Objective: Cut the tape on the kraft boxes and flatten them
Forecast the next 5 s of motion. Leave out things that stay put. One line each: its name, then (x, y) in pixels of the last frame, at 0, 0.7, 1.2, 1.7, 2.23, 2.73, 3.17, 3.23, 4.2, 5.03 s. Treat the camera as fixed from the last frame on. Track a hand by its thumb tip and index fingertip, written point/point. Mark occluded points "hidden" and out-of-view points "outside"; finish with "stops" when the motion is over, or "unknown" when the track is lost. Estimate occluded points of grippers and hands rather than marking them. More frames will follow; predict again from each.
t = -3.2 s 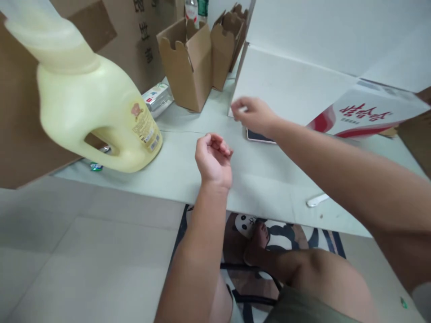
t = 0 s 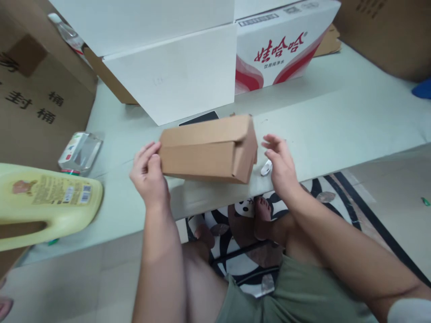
kraft cardboard box: (209, 151) (222, 122) (238, 135) (235, 133) (239, 133) (240, 131) (242, 130) (244, 129) (241, 130) (237, 133)
white utility knife: (267, 167) (267, 167) (267, 167) (273, 158) (297, 154) (294, 185) (282, 181) (284, 182) hidden (310, 148)
left hand: (157, 156)/(159, 145) (180, 152)/(186, 167) (211, 164)/(210, 157) (228, 169)/(232, 156) (234, 172)/(238, 158) (256, 183)/(258, 161) (259, 182)/(259, 161) (257, 180)/(258, 160) (256, 180)/(256, 159) (245, 179)/(248, 159)
right hand: (264, 150)/(261, 136) (252, 192)/(241, 158) (249, 177)/(236, 160) (268, 165)/(265, 151) (286, 156)/(285, 155) (289, 198)/(279, 194) (280, 200)/(269, 200) (283, 201)/(269, 200) unknown

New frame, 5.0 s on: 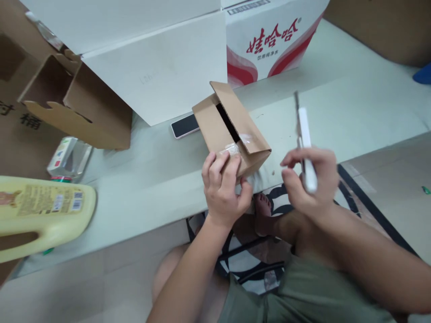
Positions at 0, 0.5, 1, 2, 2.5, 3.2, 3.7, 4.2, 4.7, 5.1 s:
kraft cardboard box: (230, 130) (212, 131) (215, 138) (223, 158) (201, 166) (203, 144) (254, 133) (423, 88) (330, 33) (330, 33)
white utility knife: (305, 144) (267, 134) stops
left hand: (240, 179)/(241, 157) (188, 167)/(168, 158) (178, 162)/(181, 162) unknown
right hand: (279, 171)/(282, 162) (260, 157)/(261, 148) (256, 156)/(246, 155) (288, 145)/(280, 151) (269, 150)/(268, 150) (273, 137)/(272, 143) (334, 159)/(327, 162) outside (370, 75)/(373, 63) (317, 139)/(314, 129)

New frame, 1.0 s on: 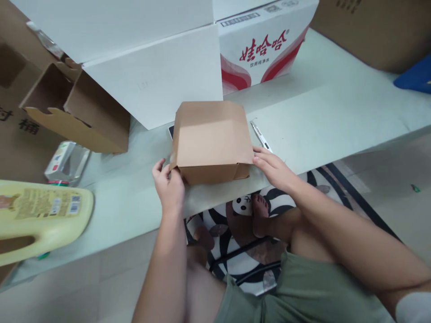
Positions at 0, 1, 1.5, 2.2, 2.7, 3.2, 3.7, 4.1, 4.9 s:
kraft cardboard box: (212, 141) (220, 161) (198, 168) (200, 147) (249, 135) (402, 93) (318, 43) stops
right hand: (250, 158)/(241, 157) (278, 146)/(272, 152) (261, 152)/(260, 152) (264, 139)/(264, 145) (320, 159)/(315, 162) (430, 128)/outside (353, 81)/(355, 71) (308, 141)/(306, 131) (310, 143)/(306, 131)

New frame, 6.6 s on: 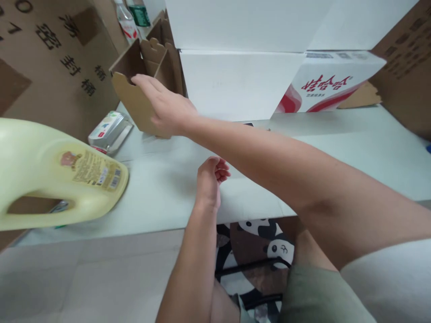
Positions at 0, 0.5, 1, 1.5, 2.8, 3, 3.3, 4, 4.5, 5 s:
kraft cardboard box: (145, 90) (170, 114) (284, 178) (273, 170) (259, 162) (253, 153) (272, 159) (260, 170) (259, 169) (263, 162)
white utility knife: (304, 159) (304, 159) (304, 159) (304, 159) (304, 159) (304, 159) (304, 159) (304, 159) (302, 160) (306, 185)
left hand: (218, 158)/(221, 165) (148, 171)/(155, 178) (232, 168)/(248, 164) (252, 159)/(256, 156) (230, 158)/(239, 149) (218, 155)/(223, 144) (225, 158)/(235, 167) (245, 169)/(240, 157) (258, 179)/(267, 171) (258, 173)/(267, 165)
right hand: (150, 108)/(139, 87) (203, 119)/(194, 118) (348, 221)/(385, 206) (351, 213)/(322, 186) (320, 192)/(312, 171) (324, 199)/(313, 173) (337, 210)/(361, 164) (288, 203)/(278, 181) (300, 183)/(299, 173) (322, 196)/(313, 186)

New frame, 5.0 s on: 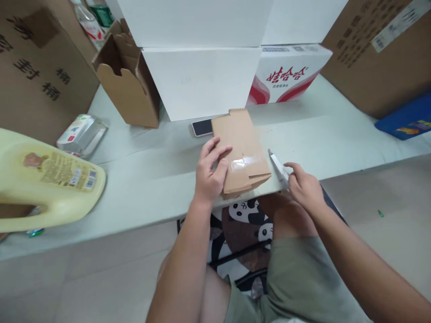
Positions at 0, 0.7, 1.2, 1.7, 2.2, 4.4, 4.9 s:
kraft cardboard box: (240, 153) (243, 151) (242, 151) (245, 150) (223, 145) (250, 169) (361, 137)
white utility knife: (279, 168) (307, 169) (292, 184) (332, 184) (271, 158) hidden (275, 161)
left hand: (224, 158)/(232, 150) (229, 157)/(237, 149) (229, 158)/(237, 149) (229, 158)/(236, 149) (191, 147)/(201, 145) (199, 158)/(199, 155) (172, 146)/(182, 150)
right hand: (289, 175)/(283, 167) (295, 201)/(298, 184) (295, 188)/(282, 185) (340, 192)/(333, 186) (266, 182)/(266, 171) (316, 177)/(298, 173) (375, 162)/(387, 168)

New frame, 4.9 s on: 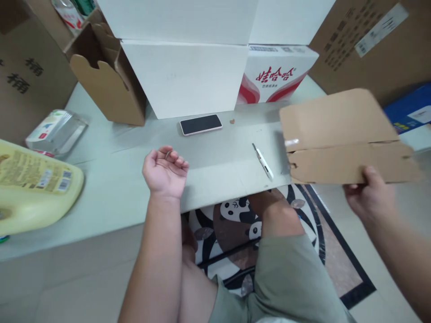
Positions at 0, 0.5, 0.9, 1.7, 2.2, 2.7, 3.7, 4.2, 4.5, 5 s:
kraft cardboard box: (343, 139) (314, 91) stops
kraft cardboard box: (108, 79) (108, 79) (108, 79) (108, 79) (108, 79) (108, 79) (149, 105) (241, 154) (250, 158) (248, 164)
left hand: (154, 146)/(164, 151) (163, 145)/(171, 151) (190, 158)/(189, 157) (199, 162)/(191, 153) (198, 162)/(190, 154) (173, 149)/(168, 142) (150, 164)/(158, 163) (229, 183)/(220, 176) (240, 194)/(234, 193) (243, 181)/(233, 181)
right hand: (354, 164)/(364, 169) (300, 139)/(302, 138) (296, 143)/(298, 138) (299, 144)/(302, 139) (299, 144)/(302, 140) (297, 144)/(300, 141) (300, 144)/(303, 141) (298, 145)/(297, 140) (297, 161)/(288, 141) (294, 161)/(286, 150)

